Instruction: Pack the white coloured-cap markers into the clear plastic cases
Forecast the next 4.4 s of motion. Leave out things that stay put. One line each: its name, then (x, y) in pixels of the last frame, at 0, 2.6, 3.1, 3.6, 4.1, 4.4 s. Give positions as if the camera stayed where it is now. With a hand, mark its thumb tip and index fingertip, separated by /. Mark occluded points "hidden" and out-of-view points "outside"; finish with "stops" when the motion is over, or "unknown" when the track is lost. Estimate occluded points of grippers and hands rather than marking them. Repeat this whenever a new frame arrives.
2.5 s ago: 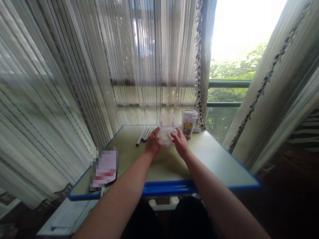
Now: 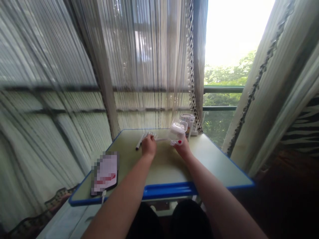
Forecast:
white marker with orange cap: (159, 139) (173, 142) (173, 141) stops
left hand: (152, 137)/(154, 137) (172, 146)/(176, 142) (175, 146)/(174, 143) (163, 140)/(167, 135) (156, 146)/(157, 146) (154, 145)/(156, 145)

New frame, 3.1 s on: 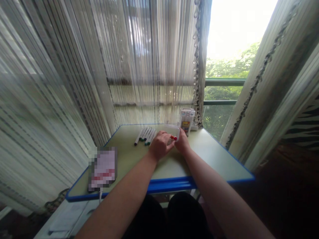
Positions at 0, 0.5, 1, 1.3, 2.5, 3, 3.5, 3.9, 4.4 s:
white marker with yellow cap: (153, 135) (153, 135) (153, 135) (155, 134) (161, 134) (156, 129) (164, 124) (161, 135) (163, 135)
left hand: (174, 141)/(173, 138) (162, 136)/(166, 130) (155, 142)/(156, 142) (153, 141)/(156, 141) (157, 131)/(157, 127) (155, 128)/(154, 126) (159, 134)/(162, 133) (159, 136)/(162, 135) (159, 135)/(160, 131)

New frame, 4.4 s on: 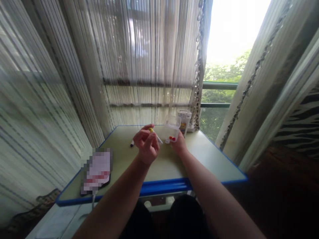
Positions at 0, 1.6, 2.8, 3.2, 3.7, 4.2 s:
white marker with yellow cap: (157, 136) (165, 134) hidden hidden (169, 138) (168, 136)
left hand: (155, 136)/(156, 132) (164, 136)/(166, 132) (169, 142)/(173, 139) (167, 142)/(172, 138) (168, 142)/(172, 138) (157, 136)/(159, 130)

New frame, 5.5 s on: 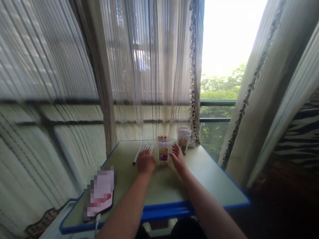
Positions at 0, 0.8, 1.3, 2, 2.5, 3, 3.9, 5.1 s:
clear plastic case full of markers: (183, 140) (182, 138) (183, 140) (198, 157) (198, 163) (202, 166) (192, 167) (191, 165)
white marker with green cap: (151, 149) (151, 149) (151, 149) (151, 149) (151, 149) (151, 149) (151, 149) (150, 155)
left hand: (150, 156)/(150, 151) (138, 154)/(139, 150) (131, 156)/(133, 151) (198, 165)/(186, 146) (195, 159)/(189, 152) (185, 134)/(186, 145) (151, 165)/(152, 161) (151, 157)/(150, 153)
right hand: (170, 152)/(173, 144) (179, 138)/(184, 133) (181, 139)/(185, 136) (191, 166)/(210, 157) (188, 171)/(209, 156) (189, 170)/(209, 156) (184, 171)/(200, 157) (183, 170)/(197, 156)

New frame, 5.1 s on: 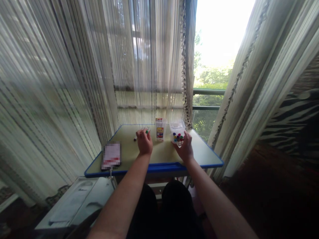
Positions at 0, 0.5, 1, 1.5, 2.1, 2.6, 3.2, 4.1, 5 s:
clear plastic case full of markers: (178, 136) (176, 136) (177, 135) (176, 135) (175, 135) (177, 135) (179, 135) (185, 133) (180, 129)
white marker with green cap: (148, 132) (163, 138) (167, 140) (173, 141) (175, 137) (176, 136) (178, 137) hidden hidden
left hand: (149, 132)/(147, 130) (165, 144)/(165, 140) (166, 153)/(167, 152) (171, 151)/(173, 150) (178, 138)/(177, 135) (177, 134)/(175, 131) (175, 120)/(171, 115) (181, 131)/(184, 128) (178, 119)/(180, 119)
right hand: (174, 143)/(185, 131) (173, 142)/(184, 131) (173, 142)/(184, 130) (174, 142)/(183, 130) (176, 141)/(182, 130) (174, 141)/(184, 130) (173, 143)/(189, 131) (182, 139)/(194, 130) (178, 129)/(184, 126)

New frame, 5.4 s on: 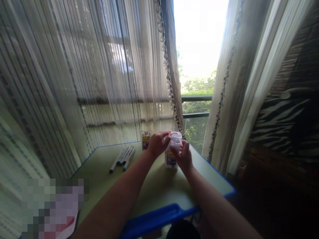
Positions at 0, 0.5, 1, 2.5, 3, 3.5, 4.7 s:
clear plastic case full of markers: (173, 150) (176, 152) (176, 150) (179, 150) (180, 151) (180, 152) (183, 137)
left hand: (171, 134)/(174, 135) (173, 136)/(175, 136) (174, 136)/(175, 135) (179, 139)/(179, 135) (178, 137)/(180, 136) (180, 139)/(180, 136) (184, 127)/(183, 124)
right hand: (172, 147)/(179, 142) (174, 151)/(182, 143) (176, 146)/(181, 143) (183, 143)/(183, 134) (179, 150)/(181, 135) (180, 144)/(183, 134) (181, 149)/(183, 143)

